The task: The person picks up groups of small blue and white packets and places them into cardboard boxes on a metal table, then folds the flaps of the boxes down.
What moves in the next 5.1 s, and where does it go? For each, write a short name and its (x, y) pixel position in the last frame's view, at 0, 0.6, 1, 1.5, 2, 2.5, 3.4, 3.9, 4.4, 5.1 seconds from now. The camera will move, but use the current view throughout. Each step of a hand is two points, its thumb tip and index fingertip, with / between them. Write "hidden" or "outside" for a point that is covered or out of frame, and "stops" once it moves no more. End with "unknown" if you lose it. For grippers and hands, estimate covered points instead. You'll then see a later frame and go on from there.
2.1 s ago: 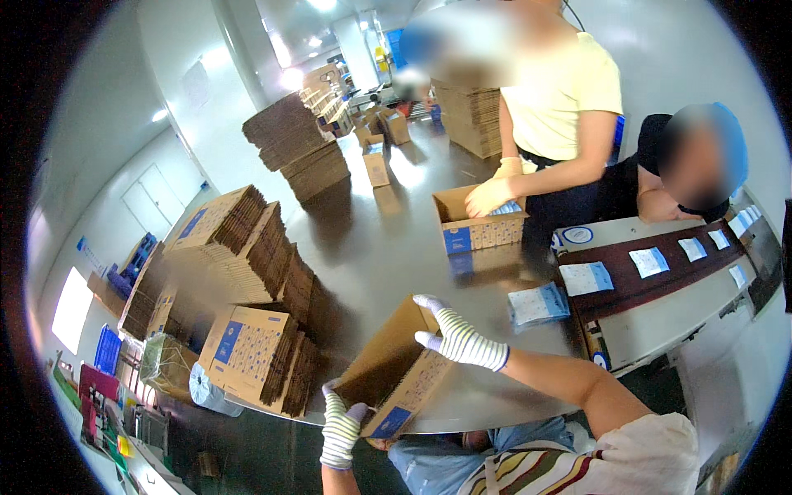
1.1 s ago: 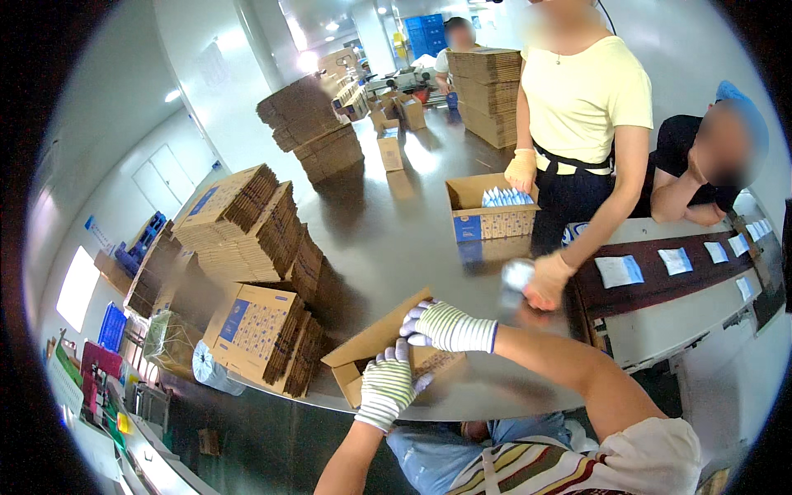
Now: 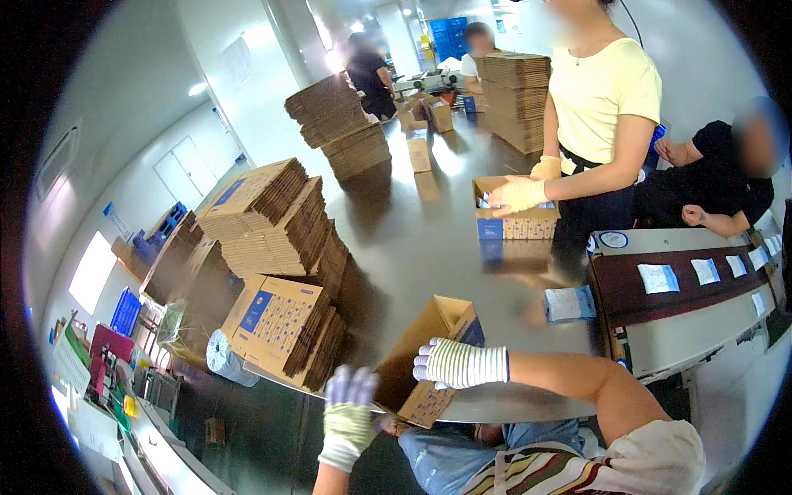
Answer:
brown cardboard box with blue label: (427, 359) (416, 334) (420, 341) (416, 341) (410, 343) (404, 337) (412, 344) stops
bunch of blue and white packets: hidden hidden (566, 302) (566, 302) (561, 318) (443, 320) (438, 389) hidden hidden hidden
left hand: (387, 416)/(375, 386) (447, 395)/(432, 361) (448, 395)/(436, 355) (444, 396)/(429, 390) (450, 396)/(429, 390) (462, 392)/(462, 374) (440, 368)/(436, 364) (441, 387)/(430, 383) (443, 382)/(432, 376) (446, 379)/(436, 374)
right hand: (436, 391)/(421, 372) (426, 343)/(422, 314) (530, 348)/(526, 334) (590, 270)/(589, 262) (564, 327)/(559, 308) (451, 345)/(437, 335) (464, 400)/(449, 369) (508, 355)/(504, 325) (595, 271)/(594, 262) (572, 316)/(566, 295)

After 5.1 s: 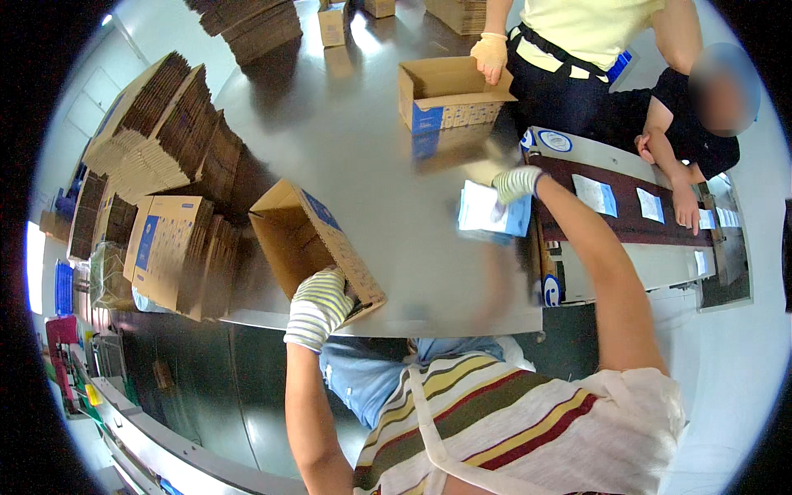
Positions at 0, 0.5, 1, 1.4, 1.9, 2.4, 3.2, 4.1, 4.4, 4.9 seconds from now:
brown cardboard box with blue label: (313, 250) (293, 260) (290, 273) (313, 261) (319, 246) (331, 260) (306, 259) (327, 283) (324, 268) (306, 260)
bunch of blue and white packets: (494, 210) (448, 261) (287, 253) (328, 268) hidden hidden hidden hidden hidden hidden
bunch of blue and white packets: hidden hidden (493, 204) (493, 204) (493, 204) (493, 204) (479, 216) (283, 228) (300, 222) (341, 224)
left hand: (351, 292)/(339, 284) (359, 287)/(347, 284) (368, 280)/(358, 274) (335, 231)/(326, 228) (344, 264)/(334, 259) (344, 282)/(331, 258) (351, 273)/(338, 254) (359, 264)/(347, 250) (372, 261)/(361, 249) (367, 265)/(364, 257)
right hand: (499, 218)/(492, 192) (451, 267)/(439, 243) (319, 260)/(306, 222) (351, 271)/(334, 208) (359, 318)/(353, 307) (575, 177)/(573, 167) (479, 228)/(466, 202) (309, 237)/(296, 192) (320, 238)/(308, 184) (368, 328)/(335, 324)

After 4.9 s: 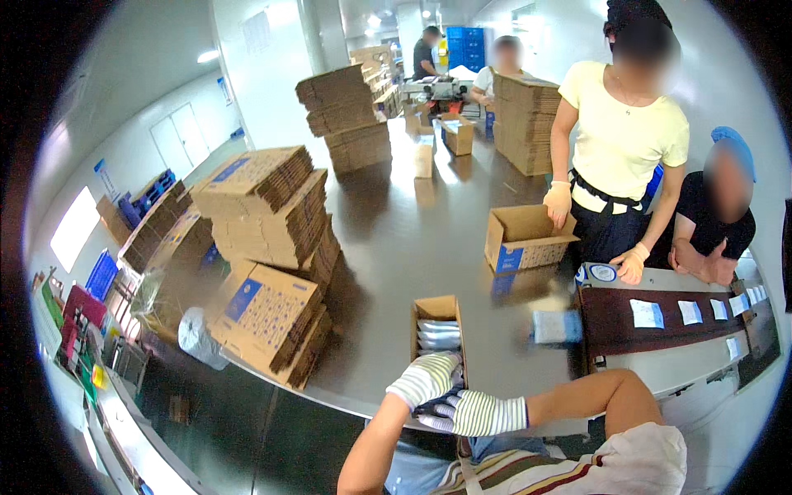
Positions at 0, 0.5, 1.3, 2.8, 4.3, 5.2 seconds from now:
brown cardboard box with blue label: (438, 353) (441, 171) stops
brown cardboard box with blue label: (262, 313) (262, 313) (262, 309) (426, 372) (419, 366) (415, 359)
left hand: (455, 371)/(452, 365) (353, 361)/(352, 338) (320, 314)/(307, 284) (345, 380)/(325, 370) (360, 368)/(337, 364) (413, 349)/(398, 352)
right hand: (448, 421)/(422, 413) (430, 320)/(427, 285) (455, 391)/(457, 369) (484, 339)/(483, 311) (484, 313)/(484, 309) (435, 352)/(438, 337)

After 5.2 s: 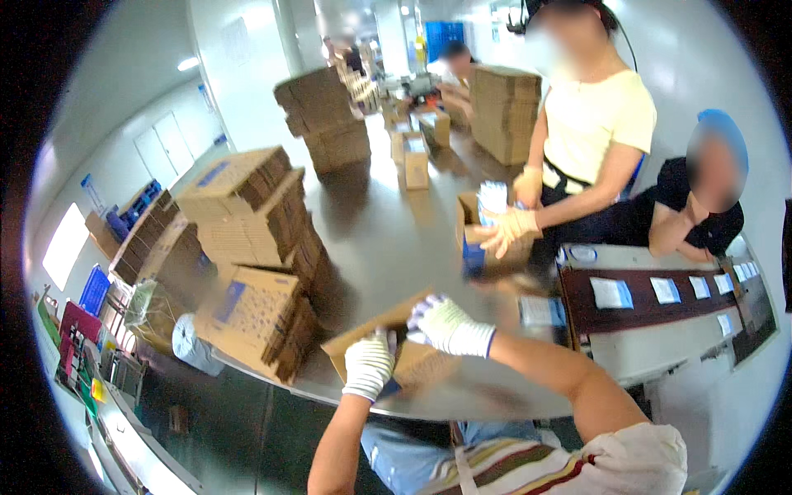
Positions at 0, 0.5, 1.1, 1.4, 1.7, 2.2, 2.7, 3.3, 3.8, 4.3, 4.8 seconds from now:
brown cardboard box with blue label: (396, 344) (373, 310) (398, 357) (381, 336) (385, 333) (379, 334) (378, 336) (377, 326) (384, 340) (376, 354) (384, 344)
bunch of blue and white packets: (542, 311) (542, 311) (542, 311) (542, 311) (542, 311) (542, 311) (516, 351) (427, 320) (401, 361) (407, 388) (419, 393)
left hand: (394, 334)/(380, 339) (405, 355)/(376, 336) (346, 404)/(339, 382) (400, 397)/(386, 386) (416, 389)/(395, 383) (415, 388)/(394, 386) (419, 388)/(396, 385) (438, 383)/(418, 377) (386, 325)/(381, 319) (418, 382)/(407, 369) (421, 385)/(405, 384)
right hand: (414, 336)/(417, 322) (424, 330)/(440, 284) (413, 358)/(409, 352) (480, 349)/(474, 323) (562, 281)/(564, 270) (565, 288)/(559, 272) (520, 373)/(514, 339) (427, 363)/(417, 335) (421, 378)/(406, 341) (424, 400)/(409, 367) (422, 407)/(412, 374)

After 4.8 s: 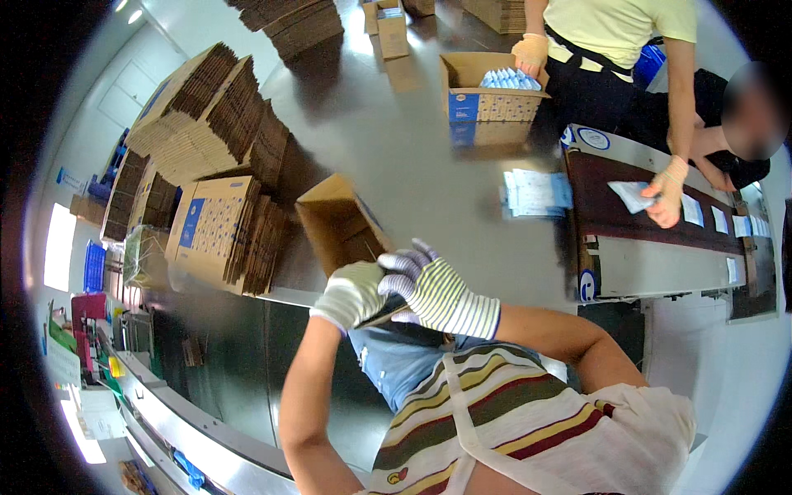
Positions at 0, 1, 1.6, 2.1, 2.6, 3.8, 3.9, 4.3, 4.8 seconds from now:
bunch of blue and white packets: hidden hidden (533, 195) (533, 195) (533, 195) (533, 195) (541, 194) (457, 238) (340, 245)
left hand: (396, 286)/(379, 285) (401, 290)/(387, 276) (407, 288)/(393, 281) (407, 281)/(393, 268) (401, 279)/(387, 269) (404, 282)/(392, 274) (408, 277)/(397, 270) (411, 277)/(395, 276) (410, 274)/(397, 269)
right hand: (398, 316)/(381, 278) (439, 270)/(442, 237) (442, 270)/(445, 241) (437, 265)/(439, 238) (437, 271)/(440, 244) (558, 174)/(533, 160) (558, 183)/(543, 178) (472, 238)/(465, 206) (363, 247)/(353, 218)

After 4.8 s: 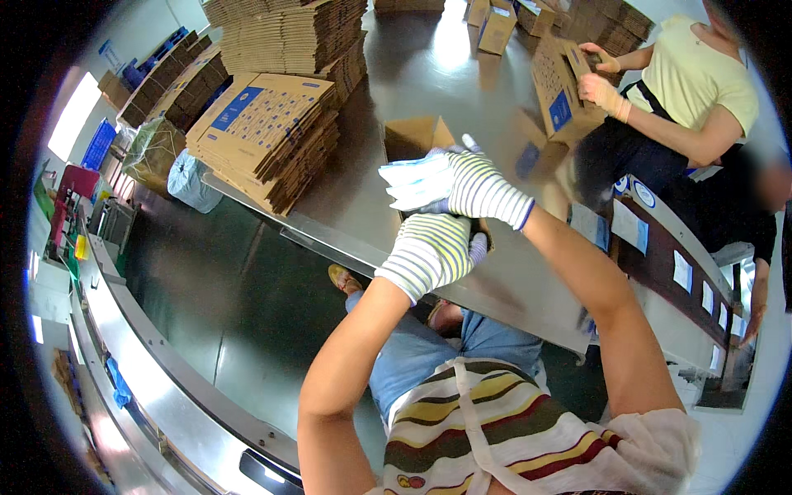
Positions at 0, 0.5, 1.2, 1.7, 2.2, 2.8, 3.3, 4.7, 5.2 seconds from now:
brown cardboard box with blue label: (429, 179) (410, 196) (398, 192) (396, 195) (402, 193) (407, 194) (436, 214) (480, 26) (480, 26)
bunch of blue and white packets: (418, 182) (422, 210) hidden hidden hidden hidden hidden hidden hidden
bunch of blue and white packets: (589, 226) (589, 226) (589, 226) (589, 226) (587, 229) (560, 253) (426, 133) (485, 10) (485, 10)
left hand: (479, 240)/(462, 233) (425, 175)/(421, 173) (445, 213)/(436, 191) (440, 212)/(434, 192) (446, 211)/(441, 189) (445, 219)/(436, 191) (469, 213)/(450, 196) (318, 155)/(325, 124) (316, 114)/(322, 99)
right hand: (425, 200)/(422, 169) (441, 274)/(445, 221) (492, 269)/(503, 241) (656, 255)/(655, 239) (588, 230)/(592, 222) (552, 282)/(551, 274) (422, 161)/(426, 118) (459, 228)/(465, 200) (462, 235)/(468, 211)

